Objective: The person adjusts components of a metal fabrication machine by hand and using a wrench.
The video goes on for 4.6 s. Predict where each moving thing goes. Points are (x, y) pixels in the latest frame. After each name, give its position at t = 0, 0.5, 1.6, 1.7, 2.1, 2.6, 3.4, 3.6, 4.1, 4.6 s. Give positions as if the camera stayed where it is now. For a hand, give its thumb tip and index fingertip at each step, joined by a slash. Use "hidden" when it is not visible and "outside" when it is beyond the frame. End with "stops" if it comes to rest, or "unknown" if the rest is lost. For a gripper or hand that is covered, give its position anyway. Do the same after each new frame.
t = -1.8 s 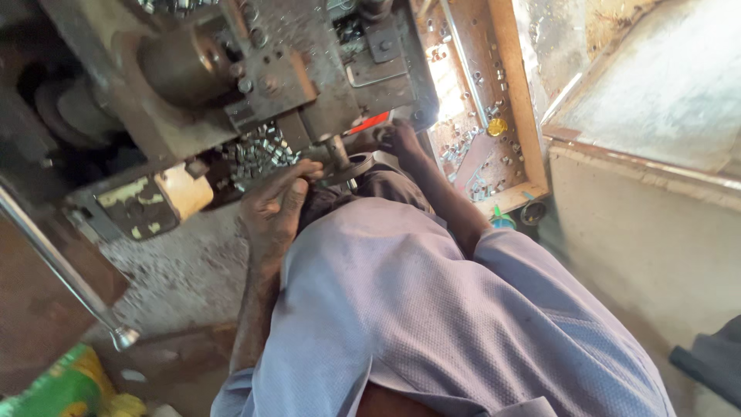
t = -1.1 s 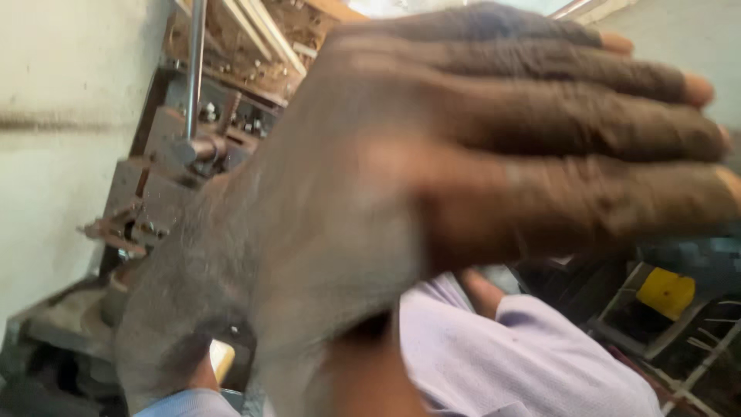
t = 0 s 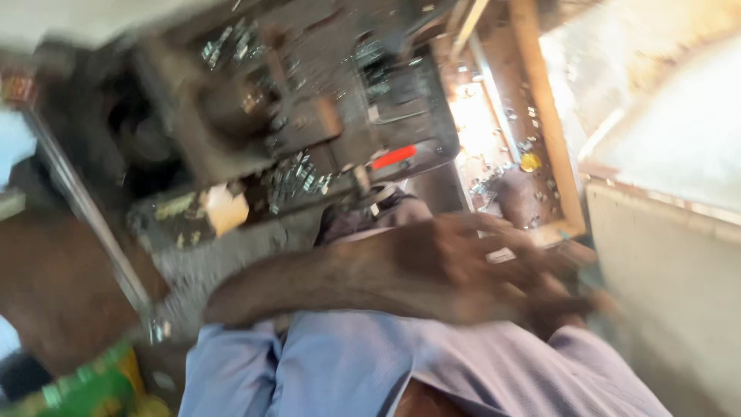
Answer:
long chrome lever with knob end: (87, 214) (87, 214) (87, 214) (87, 214) (87, 214) (91, 281) (96, 246) (84, 246) (35, 218) (46, 213)
round metal handwheel: (373, 202) (373, 202) (373, 202) (373, 202) (373, 202) (373, 202) (373, 202) (393, 188) (397, 183) (395, 181)
long dark steel lever: hidden hidden (504, 140) (503, 147) (500, 156) (516, 113) stops
left hand: (502, 284)/(532, 285) (572, 389)/(619, 399) (307, 349)/(309, 345) (301, 347)/(303, 343) (187, 360)/(186, 335) (134, 359)/(138, 321) (107, 363)/(115, 332) (97, 361)/(102, 335) (124, 347)/(103, 328) (83, 361)/(99, 314)
right hand: (514, 143)/(527, 139) outside (513, 185)/(521, 194) (505, 191)/(513, 198) (483, 205)/(489, 205) (423, 109)/(418, 105) (436, 145)/(440, 133) (421, 190)/(416, 175) (379, 188)/(387, 185) (382, 180)/(395, 178)

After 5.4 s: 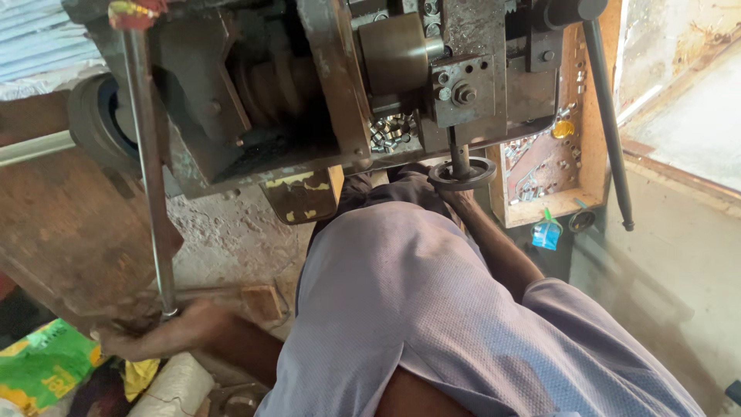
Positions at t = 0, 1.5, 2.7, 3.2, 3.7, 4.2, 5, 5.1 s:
long chrome lever with knob end: (149, 168) (137, 168) (135, 170) (135, 173) stops
left hand: (118, 337)/(89, 325) (91, 335)/(85, 312) (100, 341)/(83, 316) (99, 338)/(87, 313) (103, 339)/(89, 316) (97, 332)/(89, 310) (93, 334)/(90, 312) (92, 326)/(96, 311)
right hand: (430, 171)/(436, 179) (436, 195)/(432, 203) (460, 187)/(440, 198) (483, 182)/(455, 192) (485, 178)/(463, 185) (488, 174)/(467, 179) (465, 190)/(459, 189) (457, 208)/(447, 212)

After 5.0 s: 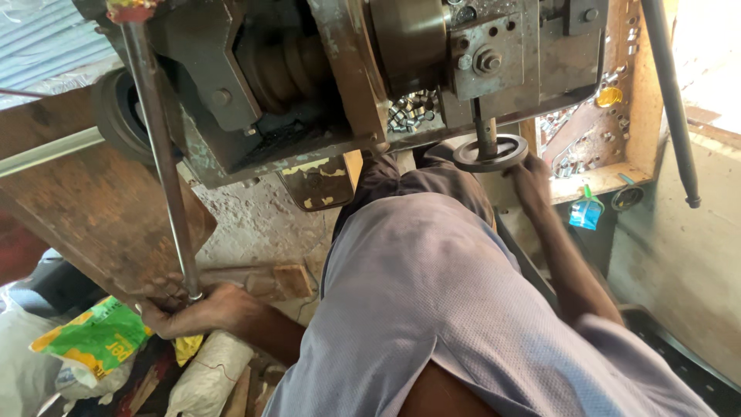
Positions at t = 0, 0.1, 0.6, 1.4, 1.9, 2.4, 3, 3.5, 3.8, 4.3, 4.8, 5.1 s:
left hand: (144, 311)/(139, 290) (142, 304)/(145, 289) (153, 302)/(174, 292) (153, 314)/(149, 293) (152, 317)/(138, 293) (145, 313)/(137, 292) (148, 313)/(135, 291) (146, 311)/(142, 291) (143, 311)/(145, 289) (139, 313)/(148, 296) (157, 327)/(139, 298) (147, 321)/(130, 294)
right hand: (503, 167)/(496, 166) (494, 186)/(483, 190) (509, 158)/(521, 124) (497, 151)/(504, 143) (497, 160)/(493, 153) (528, 160)/(501, 165) (536, 153)/(513, 158) (538, 150)/(519, 160) (476, 171)/(471, 184) (467, 181)/(463, 182) (466, 172)/(462, 173) (490, 162)/(487, 159)

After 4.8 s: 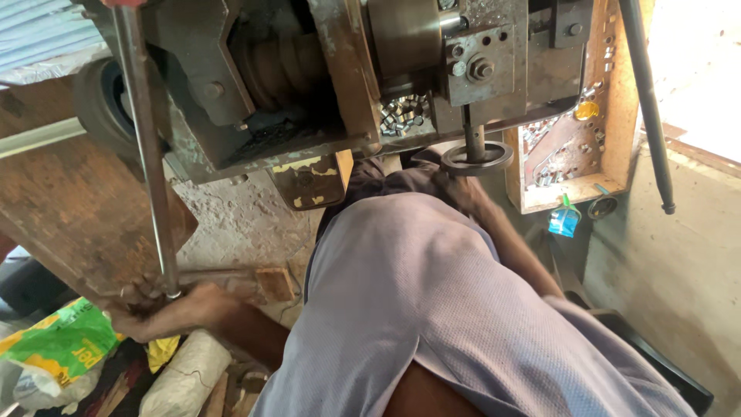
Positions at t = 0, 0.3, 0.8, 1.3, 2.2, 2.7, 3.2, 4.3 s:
long chrome lever with knob end: (148, 151) (149, 150) (150, 152) (151, 154) (172, 155) (155, 155) stops
left hand: (135, 328)/(117, 298) (125, 322)/(107, 295) (129, 324)/(110, 299) (127, 322)/(106, 299) (143, 305)/(166, 307) (124, 322)/(109, 297) (125, 322)/(110, 298) (121, 321)/(115, 296)
right hand: (451, 179)/(447, 179) (473, 169)/(471, 166) (529, 160)/(498, 182) (440, 174)/(442, 183) (461, 168)/(461, 161) (488, 181)/(481, 180) (498, 168)/(477, 191) (525, 163)/(493, 188)

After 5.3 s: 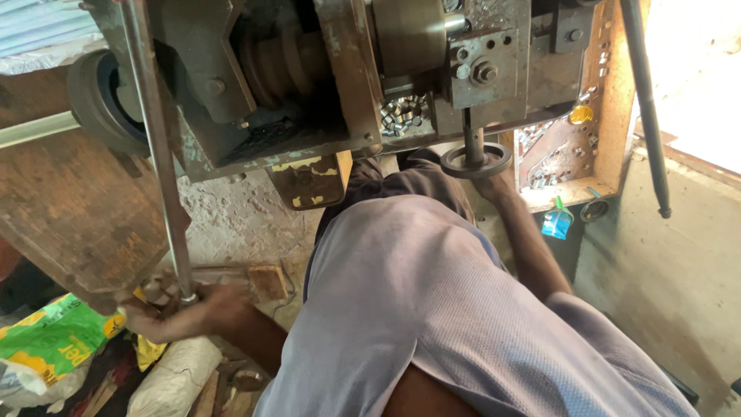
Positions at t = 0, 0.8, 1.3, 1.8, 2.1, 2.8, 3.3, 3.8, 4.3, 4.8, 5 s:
long chrome lever with knob end: (160, 148) (146, 149) (143, 149) (143, 149) (145, 149) (150, 150) (144, 150) stops
left hand: (143, 309)/(128, 298) (113, 317)/(106, 295) (110, 317)/(102, 291) (111, 320)/(102, 293) (113, 316)/(110, 290) (126, 317)/(122, 286) (110, 319)/(99, 291) (106, 320)/(99, 292) (108, 314)/(102, 290) (105, 316)/(108, 285) (104, 313)/(108, 285)
right hand: (466, 166)/(467, 158) (495, 163)/(473, 189) (524, 165)/(488, 185) (533, 164)/(496, 183) (455, 172)/(448, 182) (478, 169)/(479, 160) (476, 167)/(473, 161) (504, 165)/(473, 184) (527, 164)/(488, 186) (528, 163)/(492, 184) (442, 175)/(446, 181)

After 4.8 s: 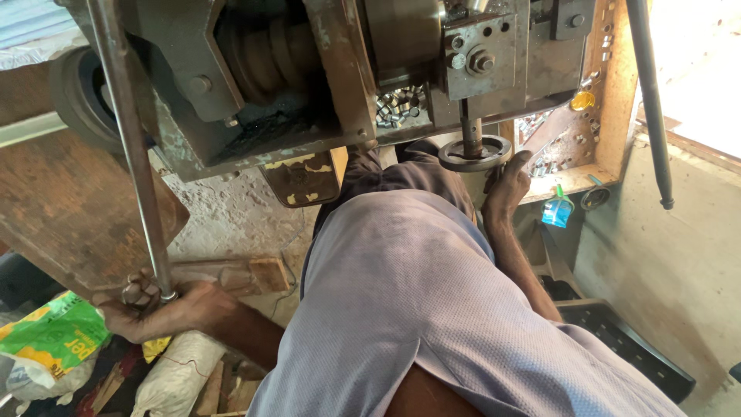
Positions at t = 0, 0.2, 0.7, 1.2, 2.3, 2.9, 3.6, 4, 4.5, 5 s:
left hand: (104, 319)/(107, 288) (104, 317)/(107, 288) (114, 325)/(117, 291) (106, 324)/(100, 295) (101, 318)/(93, 294) (98, 317)/(112, 297) (108, 326)/(103, 297) (102, 320)/(100, 294) (100, 317)/(93, 294) (103, 318)/(101, 294)
right hand: (531, 158)/(494, 179) (443, 170)/(447, 176) (451, 169)/(449, 167) (471, 179)/(465, 172) (527, 158)/(491, 181) (456, 159)/(453, 158) (449, 167)/(450, 164) (456, 170)/(453, 166) (518, 159)/(484, 169) (529, 155)/(492, 178)

